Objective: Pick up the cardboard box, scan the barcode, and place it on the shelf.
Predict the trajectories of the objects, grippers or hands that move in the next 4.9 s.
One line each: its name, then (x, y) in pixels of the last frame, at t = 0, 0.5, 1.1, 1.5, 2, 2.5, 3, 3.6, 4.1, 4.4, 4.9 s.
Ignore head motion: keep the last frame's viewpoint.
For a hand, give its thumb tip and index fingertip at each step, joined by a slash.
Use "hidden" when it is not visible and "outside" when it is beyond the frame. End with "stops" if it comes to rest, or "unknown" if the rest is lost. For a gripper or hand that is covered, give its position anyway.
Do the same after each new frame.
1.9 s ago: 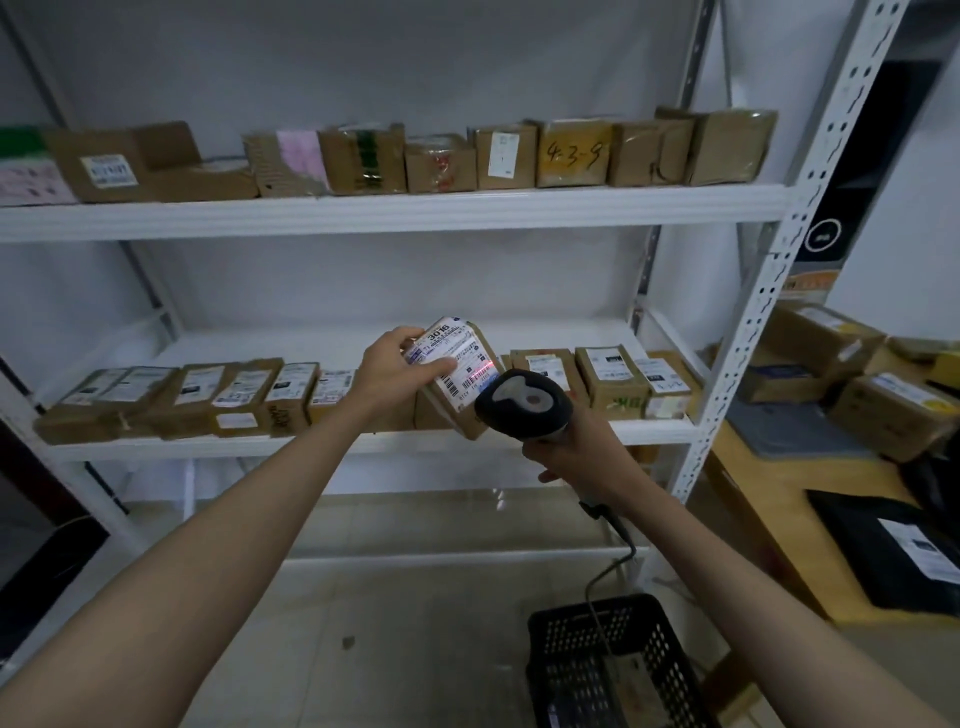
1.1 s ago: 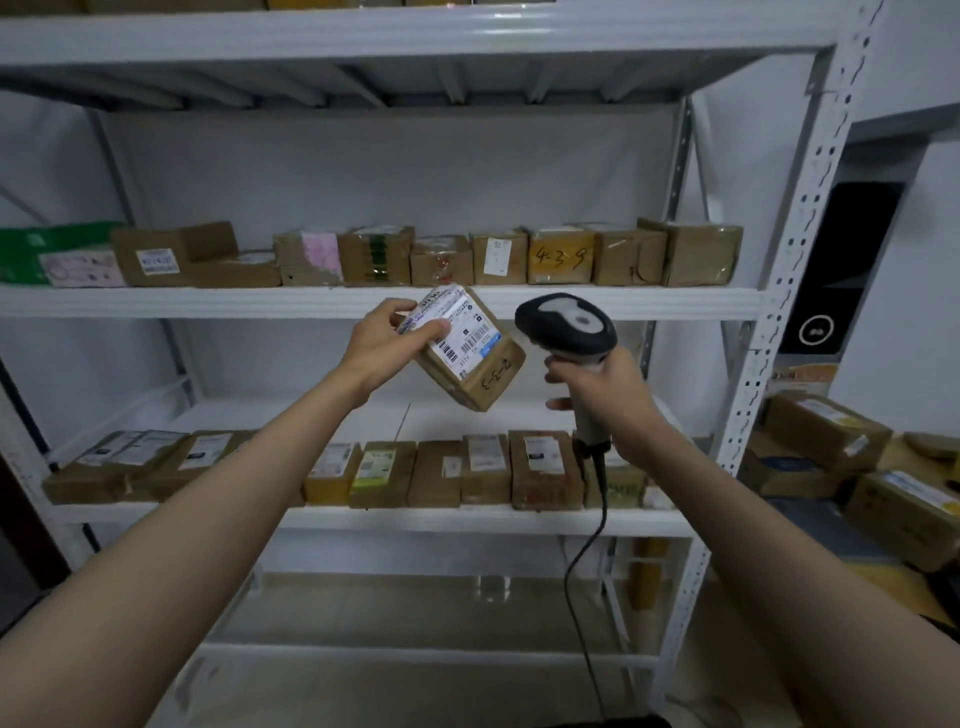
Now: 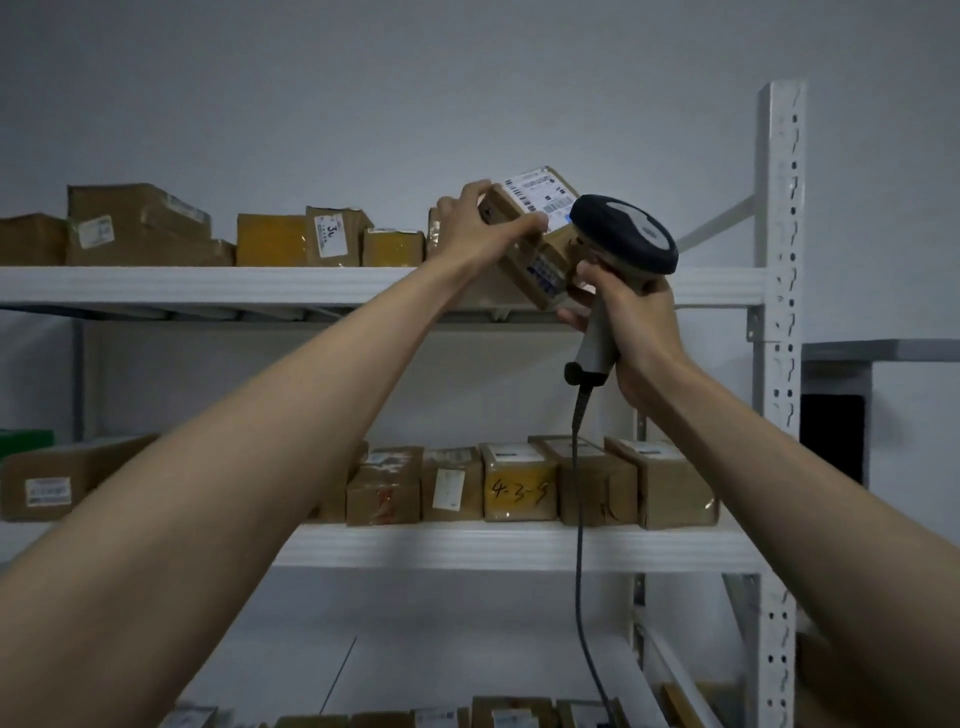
small cardboard box with blue-printed tape: (537, 234) (557, 220) (546, 240) (542, 242) stops
corded handheld barcode scanner: (615, 266) (616, 208) (605, 235) (597, 251) (612, 278) (681, 565) outside outside outside outside outside
left hand: (547, 216)/(496, 185) (551, 170)/(520, 163) (553, 215)/(540, 214) (540, 224)/(529, 216) (534, 226)/(526, 204) (574, 507)/(570, 498) outside outside outside outside outside
right hand: (578, 272)/(585, 251) (584, 212)/(583, 200) (574, 232)/(571, 225) (568, 248)/(566, 244) (580, 277)/(578, 274) (635, 561)/(641, 562) outside outside outside outside outside

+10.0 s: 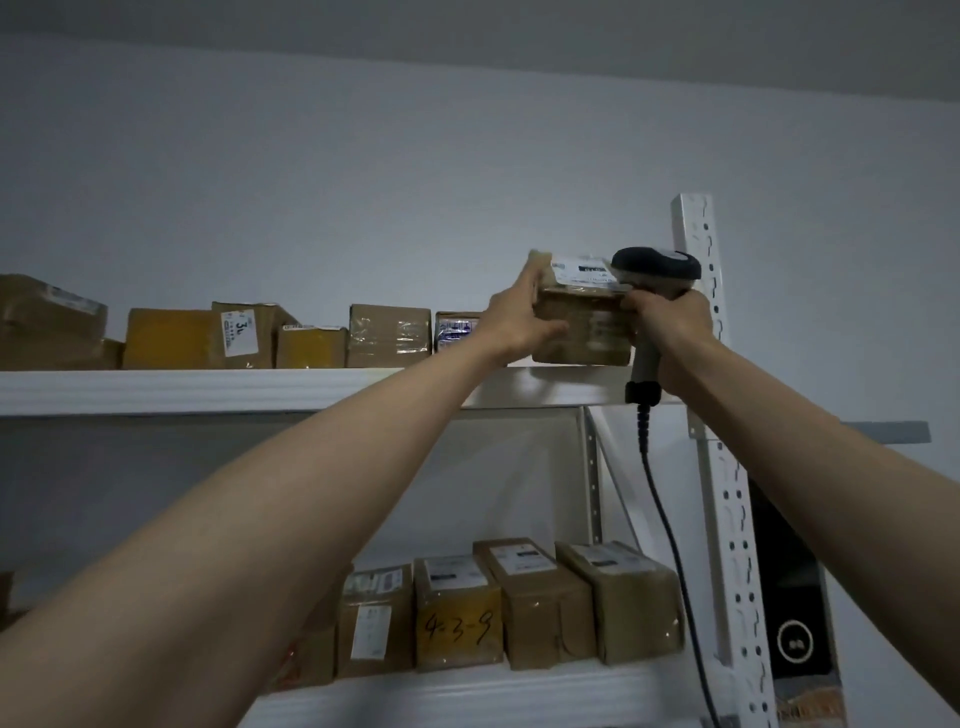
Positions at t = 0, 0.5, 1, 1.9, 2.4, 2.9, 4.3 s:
cardboard box with yellowish tape: (581, 308) (571, 332) (551, 336) (559, 351) hidden hidden hidden
corded handheld barcode scanner: (653, 293) (626, 321) (602, 337) (598, 451) outside outside outside
left hand: (566, 324)/(546, 256) (575, 350)/(558, 293) (557, 352)/(544, 296) (482, 449)/(463, 412) outside outside outside
right hand: (624, 296)/(630, 290) (600, 330)/(602, 321) (582, 345)/(593, 340) (570, 465)/(566, 465) outside outside outside

